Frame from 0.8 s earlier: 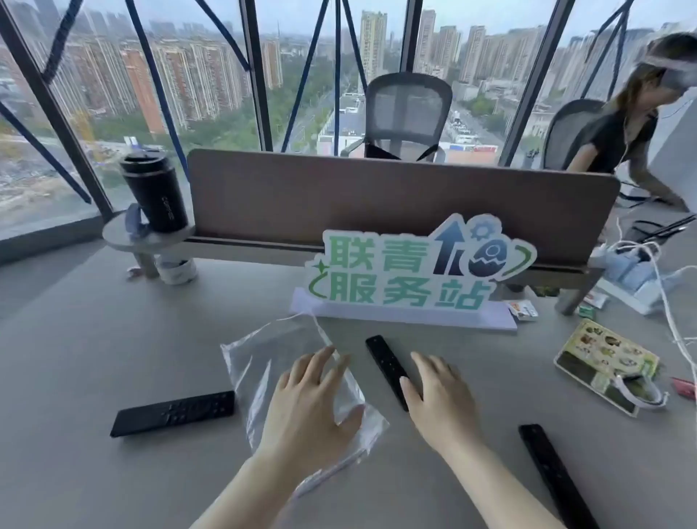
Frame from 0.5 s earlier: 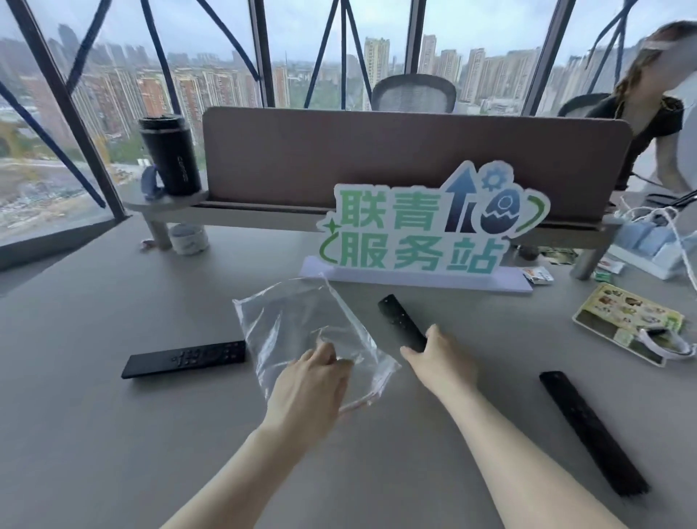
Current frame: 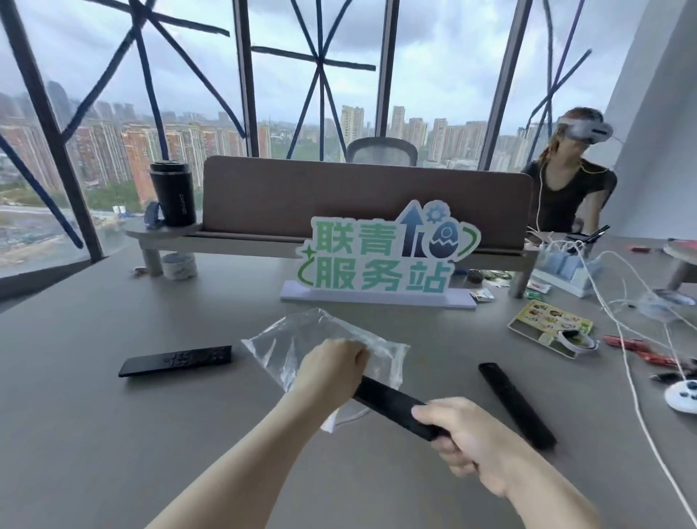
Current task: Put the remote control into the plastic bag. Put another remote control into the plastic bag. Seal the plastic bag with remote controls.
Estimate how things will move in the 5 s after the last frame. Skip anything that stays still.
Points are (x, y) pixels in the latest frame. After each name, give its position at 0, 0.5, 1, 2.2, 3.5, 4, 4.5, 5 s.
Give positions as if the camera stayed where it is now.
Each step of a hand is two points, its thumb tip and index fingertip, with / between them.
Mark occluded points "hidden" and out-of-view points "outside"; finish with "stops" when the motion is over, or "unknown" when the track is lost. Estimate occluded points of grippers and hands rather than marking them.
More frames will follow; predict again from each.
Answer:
clear plastic zip bag: (321, 358) (340, 378) (338, 373) (31, 326) (82, 425) (75, 426) (85, 381) (242, 393)
black remote control: (394, 406) (335, 354) hidden hidden hidden hidden hidden hidden
black remote control: (516, 405) (518, 404) (410, 430) hidden hidden hidden hidden hidden
black remote control: (176, 361) (176, 361) (176, 361) (178, 361) (104, 448) (99, 450) hidden hidden
left hand: (359, 347)/(355, 369) (359, 373)/(364, 364) (350, 366)/(338, 389) outside/(11, 228) (88, 349)/(95, 353) (21, 460)/(32, 423) outside (135, 307)/(134, 303)
right hand: (415, 418)/(441, 430) (534, 412)/(555, 422) (440, 440)/(463, 458) (202, 366)/(215, 342) (134, 365)/(161, 334) (165, 392)/(151, 404) (193, 306)/(175, 324) (296, 238)/(273, 248)

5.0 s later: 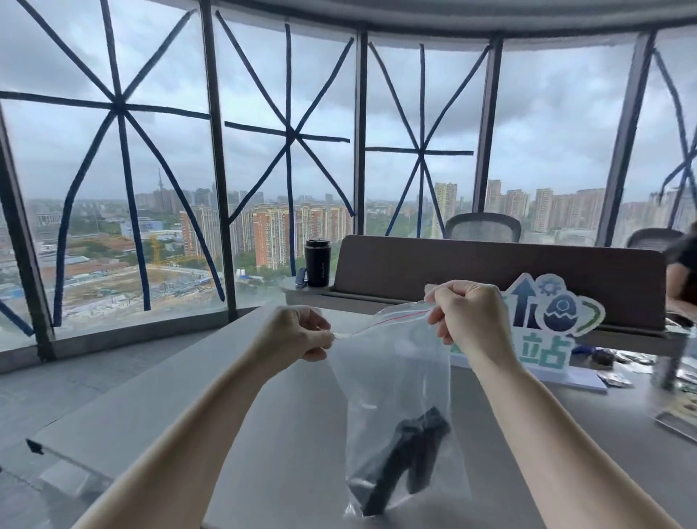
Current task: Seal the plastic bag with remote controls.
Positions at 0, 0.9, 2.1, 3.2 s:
clear plastic zip bag: (397, 409) (458, 395) (445, 402) (377, 374)
left hand: (330, 335)/(328, 334) (430, 308)/(436, 299) (429, 306)/(435, 311) (332, 295)/(338, 294)
right hand: (442, 297)/(426, 303) (447, 310)/(450, 309) (450, 302)/(450, 313) (434, 290)/(446, 303)

